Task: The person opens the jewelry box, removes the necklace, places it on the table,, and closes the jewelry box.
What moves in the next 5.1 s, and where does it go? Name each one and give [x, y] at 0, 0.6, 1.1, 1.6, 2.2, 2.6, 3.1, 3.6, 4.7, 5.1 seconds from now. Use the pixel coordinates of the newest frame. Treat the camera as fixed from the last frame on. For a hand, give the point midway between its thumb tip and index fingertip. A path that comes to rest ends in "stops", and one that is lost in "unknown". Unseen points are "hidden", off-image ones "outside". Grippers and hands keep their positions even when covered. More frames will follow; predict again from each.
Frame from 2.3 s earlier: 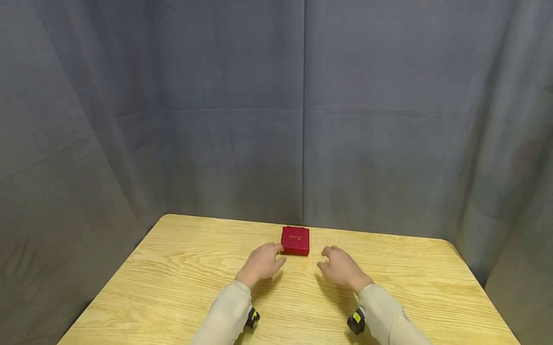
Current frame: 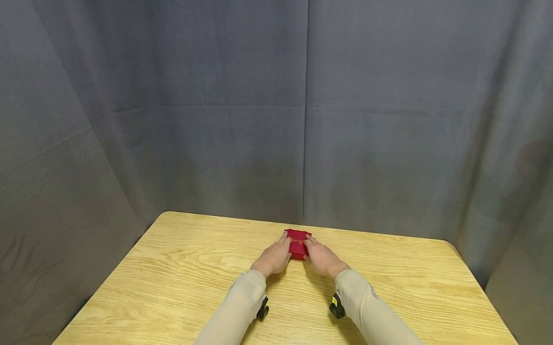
red jewelry box lid with gold lettering: [297, 241] [300, 246] [302, 251] [307, 255] [313, 262] [317, 267] [321, 273] [326, 281] [329, 288] [328, 287]
red jewelry box base: [297, 257] [300, 262] [302, 267] [307, 272] [312, 279] [316, 285] [320, 291] [325, 301] [327, 308] [327, 308]
left hand: [291, 242] [293, 247] [295, 251] [299, 255] [304, 261] [308, 266] [311, 273] [315, 280] [319, 289] [319, 282]
right hand: [304, 245] [306, 249] [309, 254] [314, 259] [319, 266] [323, 270] [327, 277] [332, 285] [334, 292] [329, 284]

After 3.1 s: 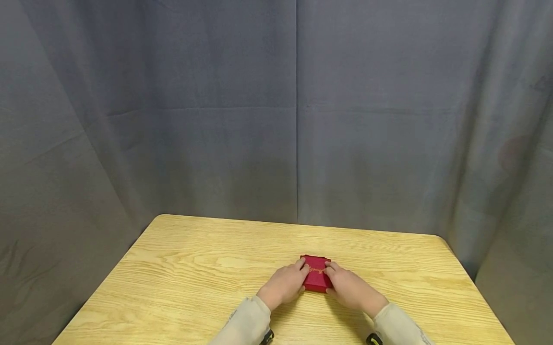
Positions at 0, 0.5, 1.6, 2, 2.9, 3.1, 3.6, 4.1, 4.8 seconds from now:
red jewelry box lid with gold lettering: [316, 270] [321, 278] [324, 284] [323, 284] [324, 282] [324, 281] [325, 273] stops
red jewelry box base: [315, 288] [320, 298] [322, 305] [322, 304] [323, 302] [323, 302] [324, 294] stops
left hand: [306, 270] [311, 278] [314, 287] [314, 280] [313, 277] [314, 274] [316, 267] stops
right hand: [323, 274] [327, 282] [329, 289] [325, 281] [325, 279] [325, 277] [326, 270] stops

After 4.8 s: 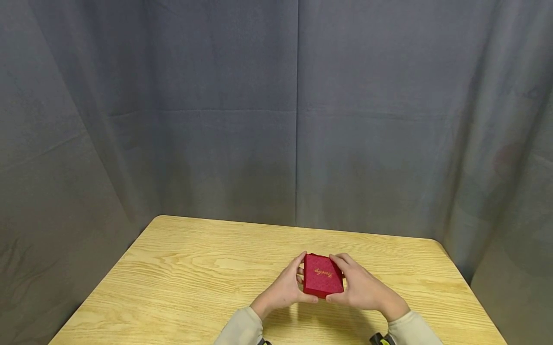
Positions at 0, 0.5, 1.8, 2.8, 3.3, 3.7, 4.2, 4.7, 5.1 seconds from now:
red jewelry box lid with gold lettering: [322, 273] [322, 273] [321, 270] [321, 271] [321, 274] [324, 273] [328, 274] [332, 274] [335, 274]
red jewelry box base: [321, 295] [322, 296] [320, 294] [319, 295] [318, 296] [316, 293] [312, 286] stops
right hand: [324, 270] [323, 270] [322, 267] [321, 269] [322, 272] [324, 270] [328, 270] [332, 271] [335, 272]

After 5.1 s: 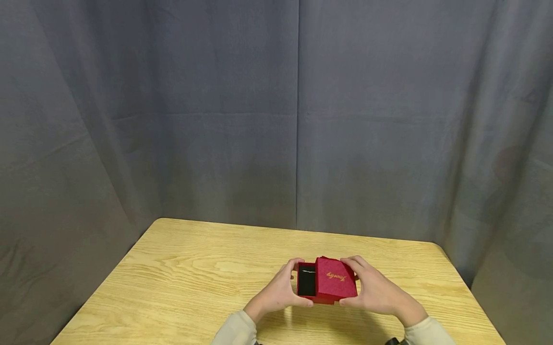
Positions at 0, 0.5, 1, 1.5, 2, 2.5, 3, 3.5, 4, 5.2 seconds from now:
red jewelry box lid with gold lettering: [335, 277] [339, 277] [342, 278] [344, 278] [348, 279] [353, 281] [360, 283] [368, 287] [375, 290] [382, 300]
red jewelry box base: [313, 286] [314, 284] [313, 285] [312, 285] [312, 285] [310, 285] [308, 285] [307, 287] [305, 289] [301, 294]
silver necklace on black foam pad: [308, 281] [309, 280] [310, 281] [310, 281] [311, 281] [310, 281] [308, 282] [307, 284] [305, 286] [301, 291]
left hand: [310, 273] [308, 273] [308, 274] [307, 274] [307, 274] [305, 273] [304, 274] [301, 275] [299, 277] [295, 282]
right hand: [335, 274] [339, 274] [341, 274] [343, 275] [346, 276] [351, 277] [358, 280] [366, 283] [372, 286] [380, 296]

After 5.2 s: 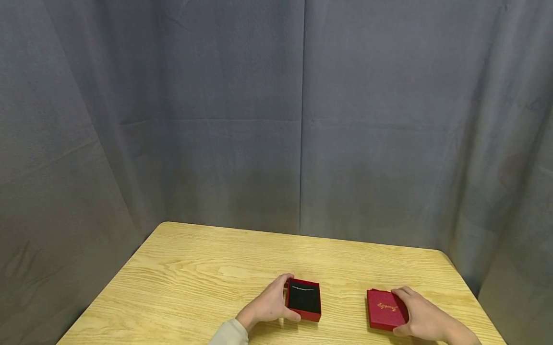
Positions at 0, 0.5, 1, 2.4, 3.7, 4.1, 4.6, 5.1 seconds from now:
right hand: [384, 303] [385, 306] [386, 309] [377, 297] [330, 288] [316, 288] [308, 291] [308, 296]

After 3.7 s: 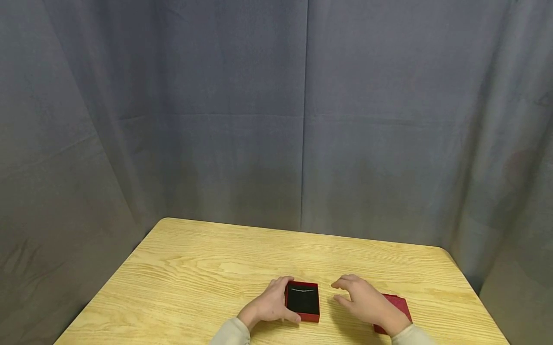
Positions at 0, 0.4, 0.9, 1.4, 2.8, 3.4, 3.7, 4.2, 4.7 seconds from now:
right hand: [331, 285] [317, 285] [309, 288] [309, 293] [307, 292] [307, 286] stops

